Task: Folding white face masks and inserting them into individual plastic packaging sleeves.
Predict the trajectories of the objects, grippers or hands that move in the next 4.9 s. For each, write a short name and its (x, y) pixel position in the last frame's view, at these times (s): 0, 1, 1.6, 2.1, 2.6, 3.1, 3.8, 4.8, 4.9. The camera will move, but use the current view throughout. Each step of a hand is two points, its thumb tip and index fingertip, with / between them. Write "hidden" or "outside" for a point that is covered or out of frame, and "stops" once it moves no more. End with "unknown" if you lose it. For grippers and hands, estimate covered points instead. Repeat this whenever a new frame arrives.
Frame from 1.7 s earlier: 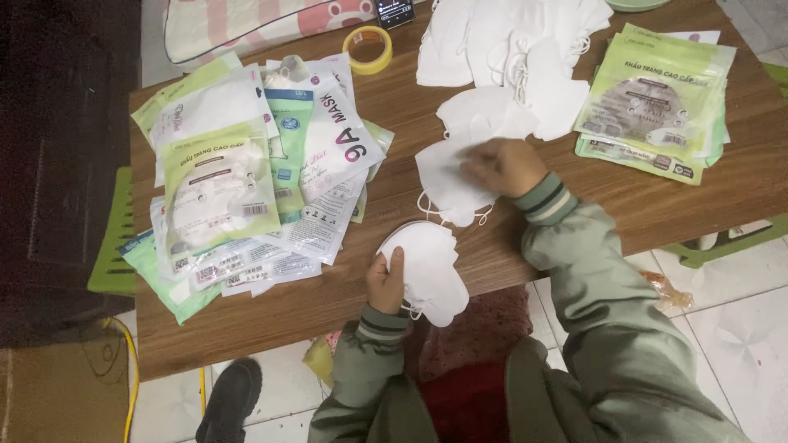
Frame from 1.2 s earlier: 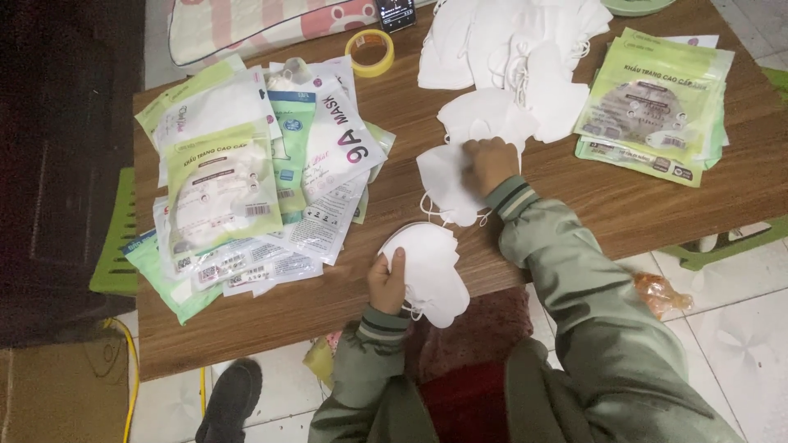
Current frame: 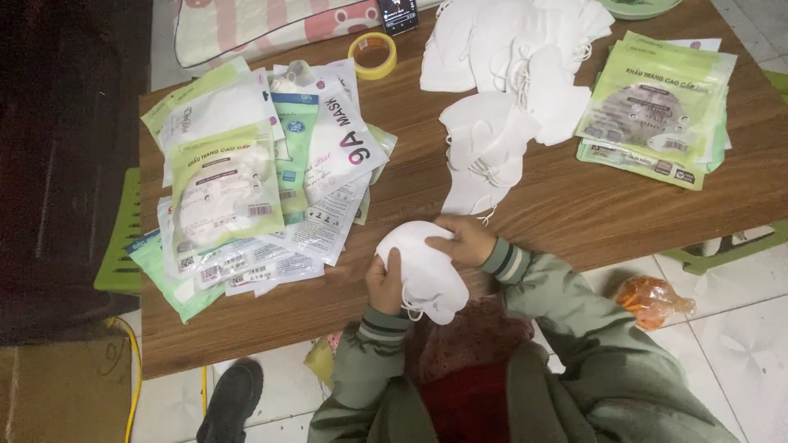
white face mask: (480, 150) (470, 161) (458, 195) (454, 198) (448, 208) (434, 253) hidden hidden hidden
right hand: (426, 239)/(429, 237) (478, 143)/(474, 142) (460, 188)/(466, 158) (462, 188)/(464, 163) (457, 187)/(453, 179) (434, 228)/(434, 224) (474, 158)/(474, 152) (492, 154)/(491, 149) (494, 149)/(493, 150)

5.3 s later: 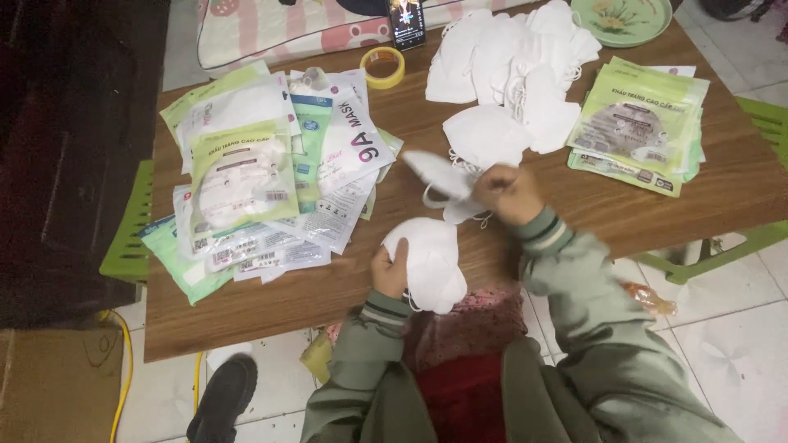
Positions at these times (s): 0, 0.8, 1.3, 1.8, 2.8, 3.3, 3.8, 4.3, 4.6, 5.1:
stack of folded white masks: (427, 261) (423, 263) (425, 269) (434, 274) (429, 230) (431, 230) (407, 203) (412, 208) stops
white face mask: (440, 175) (419, 254) hidden hidden hidden hidden hidden hidden hidden hidden
left hand: (402, 241)/(407, 238) (400, 244)/(390, 234) (400, 251)/(382, 230) (411, 245)/(411, 233) (391, 212)/(394, 201) (428, 248)/(418, 197) (406, 177)/(400, 185) (408, 183)/(408, 196) (408, 179)/(407, 193) (413, 177)/(412, 191)
right hand: (474, 189)/(475, 185) (462, 267)/(457, 252) (453, 272)/(456, 241) (441, 271)/(444, 236) (430, 224)/(431, 220) (446, 243)/(437, 227) (445, 198)/(427, 175) (437, 205)/(425, 191) (441, 197)/(427, 188) (437, 198)/(427, 194)

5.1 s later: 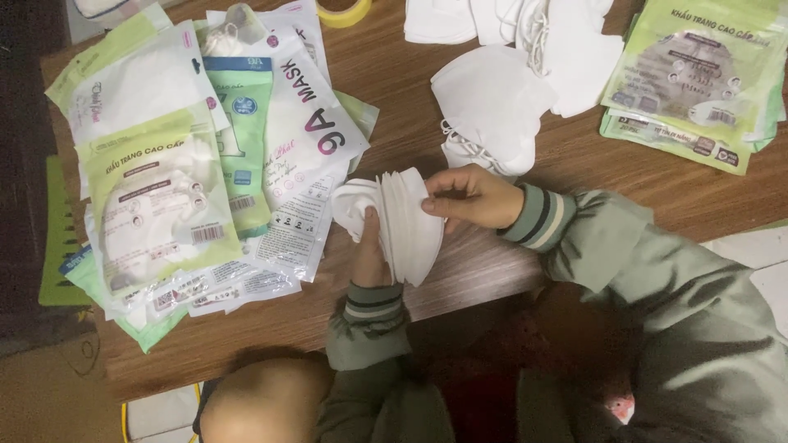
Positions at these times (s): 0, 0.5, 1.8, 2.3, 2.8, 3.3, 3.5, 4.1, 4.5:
right hand: (425, 210)/(411, 200) (415, 212)/(403, 192) (425, 198)/(410, 188) (422, 203)/(408, 189) (422, 208)/(410, 190) (423, 205)/(407, 170) (417, 203)/(407, 190) stops

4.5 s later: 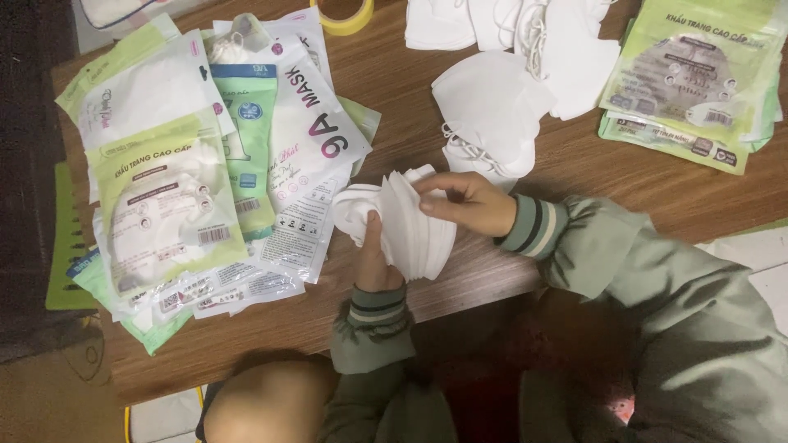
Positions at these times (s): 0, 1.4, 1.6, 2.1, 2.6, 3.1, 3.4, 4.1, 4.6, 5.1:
stack of folded white masks: (401, 221) (401, 221) (401, 221) (401, 222) (403, 221) (407, 226) (408, 228) (410, 212) (341, 210) (293, 239)
light green plastic mask sleeve: (688, 71) (688, 71) (688, 71) (688, 71) (688, 71) (688, 71) (688, 71) (688, 71) (688, 71) (711, 49)
left hand: (378, 201)/(399, 190) (380, 203)/(394, 193) (382, 204)/(391, 191) (379, 209)/(393, 194) (377, 209)/(388, 199) (383, 215)/(383, 207) (384, 216)/(377, 210) (431, 268)/(388, 204) (369, 236)/(360, 205) (309, 276)/(329, 238)
right hand: (416, 208)/(403, 190) (426, 213)/(407, 176) (424, 209)/(402, 174) (419, 216)/(407, 194) (427, 209)/(412, 163) (425, 201)/(411, 172) (425, 225)/(411, 176) (436, 215)/(422, 188) (569, 85)/(576, 58) (645, 108)/(648, 99)

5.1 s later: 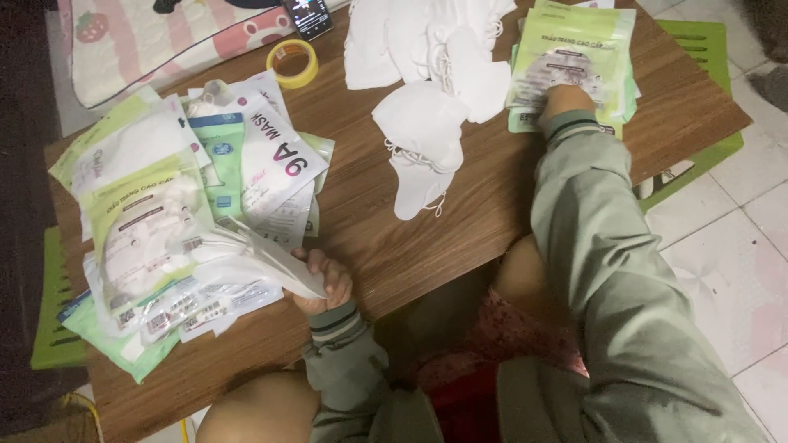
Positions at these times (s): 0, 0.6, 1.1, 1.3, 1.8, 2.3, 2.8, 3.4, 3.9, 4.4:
stack of folded white masks: (265, 257) (267, 275) (352, 237) (390, 238) (363, 217) (405, 143) (418, 138) (414, 221) (419, 222) (372, 252)
light green plastic mask sleeve: (571, 62) (421, 177) (383, 262) (383, 262) (383, 262) (373, 247) (358, 249) (343, 263) (353, 265) (360, 264)
left hand: (284, 291)/(297, 252) (286, 306)/(293, 250) (359, 263)/(346, 232) (394, 263)/(383, 235) (367, 234)/(375, 227) (461, 260)/(425, 219) (406, 251)/(402, 241) (376, 251)/(350, 224) (386, 246)/(368, 220) (394, 245)/(382, 219)
right hand: (548, 115)/(550, 109) (410, 156)/(413, 152) (376, 176)/(359, 195) (392, 224)/(389, 222) (378, 235)/(362, 211) (417, 147)/(411, 131) (430, 135)/(426, 117) (418, 212)/(407, 200) (421, 212)/(408, 202) (385, 237)/(375, 220)

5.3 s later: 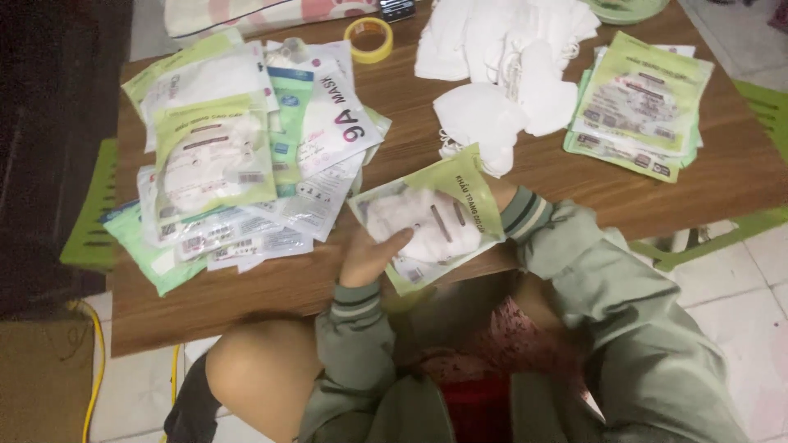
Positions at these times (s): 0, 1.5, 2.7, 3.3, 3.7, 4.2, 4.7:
stack of folded white masks: (421, 223) (378, 125) (389, 106) stops
light green plastic mask sleeve: (427, 220) (379, 120) (388, 103) stops
white face mask: (481, 121) (481, 121) (469, 119) (444, 190) (442, 190) (443, 189) (429, 224)
white face mask: hidden hidden hidden (462, 201) (463, 201) (463, 201) (440, 259)
left hand: (420, 232)/(394, 199) (409, 218)/(409, 210) (421, 217)/(420, 213) (417, 216)/(417, 212) (416, 218)/(418, 213) (411, 215)/(411, 208) (409, 211)/(405, 200)
right hand: (461, 178)/(459, 173) (383, 129)/(398, 116) (460, 160)/(466, 115) (447, 159)/(452, 148) (455, 180)/(456, 130) (464, 146)/(460, 136) (430, 179)/(425, 176)

